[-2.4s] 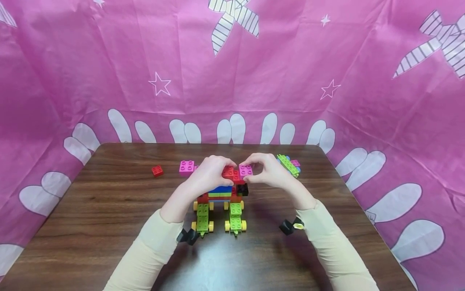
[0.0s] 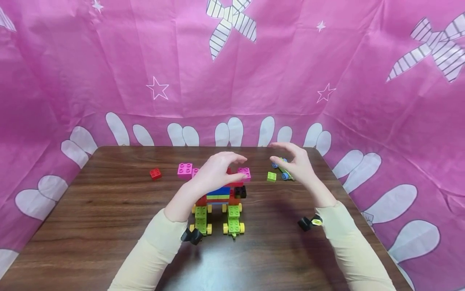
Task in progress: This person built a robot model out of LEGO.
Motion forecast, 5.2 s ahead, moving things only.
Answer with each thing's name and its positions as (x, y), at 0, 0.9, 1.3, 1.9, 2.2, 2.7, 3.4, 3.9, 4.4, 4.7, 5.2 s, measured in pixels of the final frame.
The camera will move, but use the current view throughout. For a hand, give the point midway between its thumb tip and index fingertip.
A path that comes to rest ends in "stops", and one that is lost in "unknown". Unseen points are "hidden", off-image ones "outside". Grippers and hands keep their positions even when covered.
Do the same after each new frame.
pink square LEGO brick: (293, 166) (293, 166) (293, 166) (293, 166) (293, 166) (293, 166) (296, 166) (297, 166) (299, 167) (304, 160) (293, 148)
right hand: (277, 152) (300, 150) (304, 155) (303, 163) (302, 165) (300, 166) (302, 167) (304, 168) (305, 166) (309, 159) (297, 147)

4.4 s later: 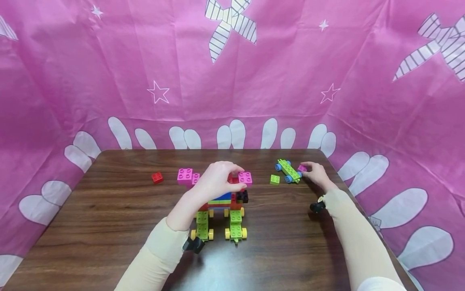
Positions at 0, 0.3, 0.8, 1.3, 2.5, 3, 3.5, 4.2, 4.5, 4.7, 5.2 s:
pink square LEGO brick: (302, 169) (307, 162) (295, 151) (272, 151) (254, 173) stops
right hand: (309, 168) (313, 161) (300, 150) (275, 151) (255, 174) stops

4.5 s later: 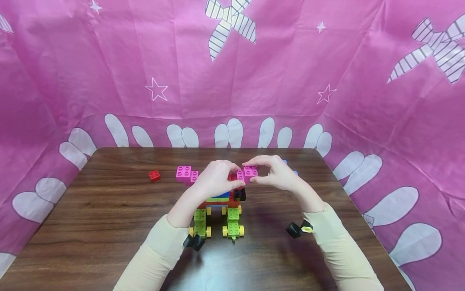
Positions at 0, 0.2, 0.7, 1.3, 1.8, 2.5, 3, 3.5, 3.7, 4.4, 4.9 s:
left hand: (247, 179) (247, 179) (247, 180) (247, 180) (249, 175) (249, 169) (232, 162) (173, 142) (160, 144) (157, 165) (157, 173)

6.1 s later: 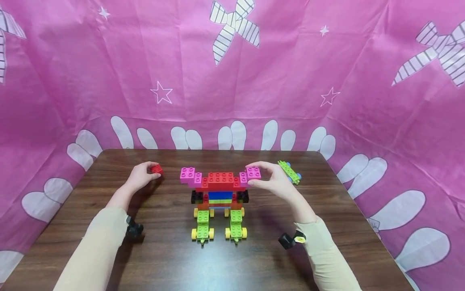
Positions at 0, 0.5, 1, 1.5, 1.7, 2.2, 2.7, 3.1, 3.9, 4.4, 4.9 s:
red square LEGO brick: (157, 170) (166, 153) (185, 148) (201, 154) (207, 158) (218, 166) (221, 169) (219, 171) stops
left hand: (160, 170) (170, 153) (190, 147) (209, 155) (215, 158) (224, 166) (226, 170) (226, 171) (222, 174) stops
right hand: (252, 175) (252, 175) (252, 175) (252, 175) (251, 173) (240, 168) (232, 168) (230, 171) (229, 173) stops

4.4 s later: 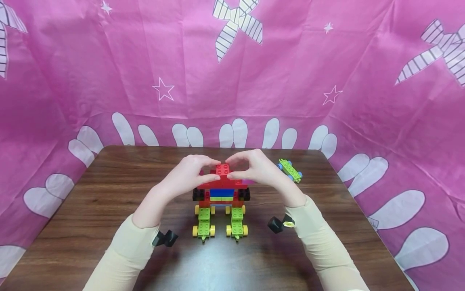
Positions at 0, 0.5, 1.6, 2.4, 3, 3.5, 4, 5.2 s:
right hand: (230, 172) (230, 172) (230, 173) (230, 173) (230, 173) (230, 173) (229, 173) (274, 153)

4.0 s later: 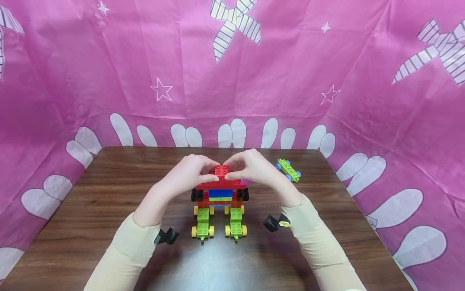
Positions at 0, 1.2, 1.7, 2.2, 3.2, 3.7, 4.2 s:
lime green square LEGO brick: hidden (274, 178) (274, 178) (274, 178) (274, 178) (272, 175) (268, 161)
right hand: (228, 173) (273, 153) (279, 166) (279, 175) (278, 178) (277, 176) (272, 162)

